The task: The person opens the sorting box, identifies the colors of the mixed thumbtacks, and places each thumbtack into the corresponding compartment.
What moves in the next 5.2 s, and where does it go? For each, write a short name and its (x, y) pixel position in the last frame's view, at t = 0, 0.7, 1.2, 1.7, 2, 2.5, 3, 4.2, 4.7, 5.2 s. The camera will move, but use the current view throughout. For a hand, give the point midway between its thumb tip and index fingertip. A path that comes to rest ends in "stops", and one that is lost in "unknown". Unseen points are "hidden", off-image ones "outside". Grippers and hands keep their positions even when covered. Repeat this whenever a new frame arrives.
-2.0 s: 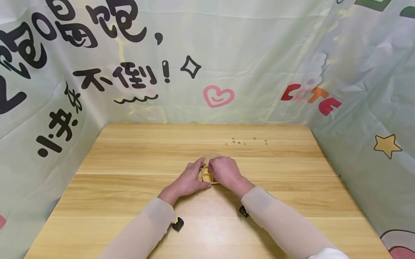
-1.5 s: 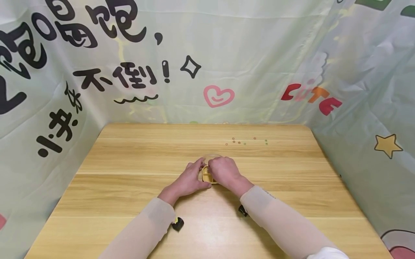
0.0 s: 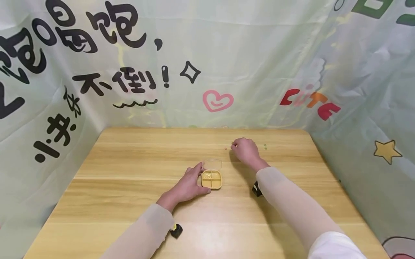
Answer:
pink thumbtack: (226, 149) (226, 149) (225, 149) (226, 148) (228, 148) (230, 151) (231, 158) (234, 161) stops
right hand: (236, 147) (230, 147) (229, 148) (231, 146) (232, 146) (235, 150) (236, 158) (238, 162) stops

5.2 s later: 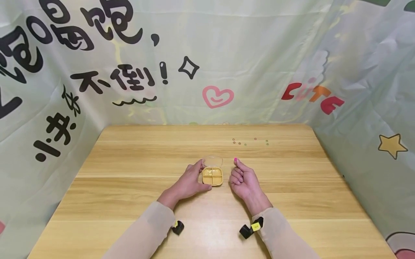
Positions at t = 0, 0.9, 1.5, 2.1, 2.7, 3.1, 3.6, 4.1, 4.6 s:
pink thumbtack: (236, 160) (225, 165) (216, 170) (215, 172) (215, 172) hidden hidden hidden hidden
right hand: (240, 161) (228, 166) (219, 170) (218, 174) (218, 174) (226, 167) (259, 141) (263, 137) (262, 136)

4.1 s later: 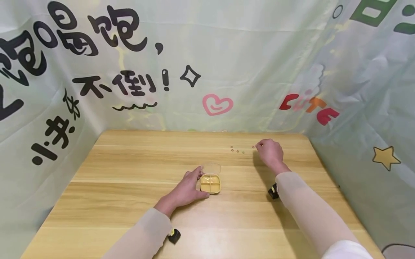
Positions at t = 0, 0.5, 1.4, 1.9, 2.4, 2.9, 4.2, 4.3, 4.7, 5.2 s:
pink thumbtack: (254, 147) (254, 147) (253, 147) (252, 147) (251, 151) (246, 155) (236, 168) stops
right hand: (261, 146) (260, 145) (258, 147) (259, 147) (256, 148) (250, 155) (238, 169) stops

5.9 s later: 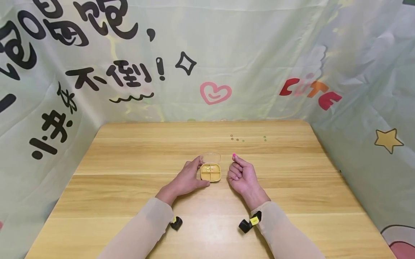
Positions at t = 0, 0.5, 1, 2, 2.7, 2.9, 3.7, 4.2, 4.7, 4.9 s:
pink thumbtack: (234, 155) (227, 159) (223, 163) (217, 167) (216, 168) hidden hidden hidden hidden hidden
right hand: (238, 158) (230, 162) (227, 164) (220, 168) (220, 169) (221, 168) (238, 139) stops

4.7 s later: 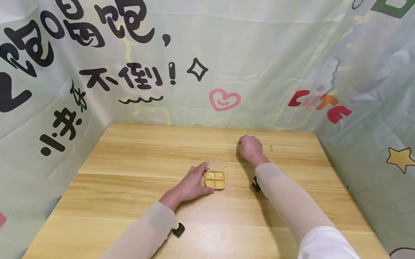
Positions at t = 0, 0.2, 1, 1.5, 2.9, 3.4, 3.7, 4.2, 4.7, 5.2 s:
red thumbtack: (237, 147) (237, 147) (235, 152) (235, 158) (238, 168) (239, 168) (238, 169) (226, 172) (210, 183) (209, 184)
right hand: (243, 145) (243, 146) (240, 150) (240, 158) (242, 169) (242, 169) (242, 170) (229, 174) (213, 185) (212, 186)

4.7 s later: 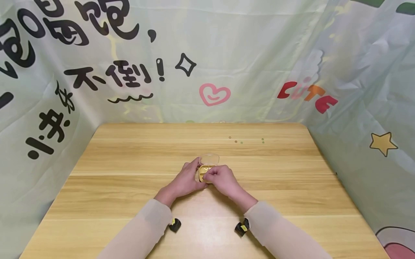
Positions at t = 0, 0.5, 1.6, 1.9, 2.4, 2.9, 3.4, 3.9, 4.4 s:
right hand: (207, 179) (206, 181) (234, 142) (238, 136) (235, 136) (234, 136) (233, 136) (233, 135) (232, 142)

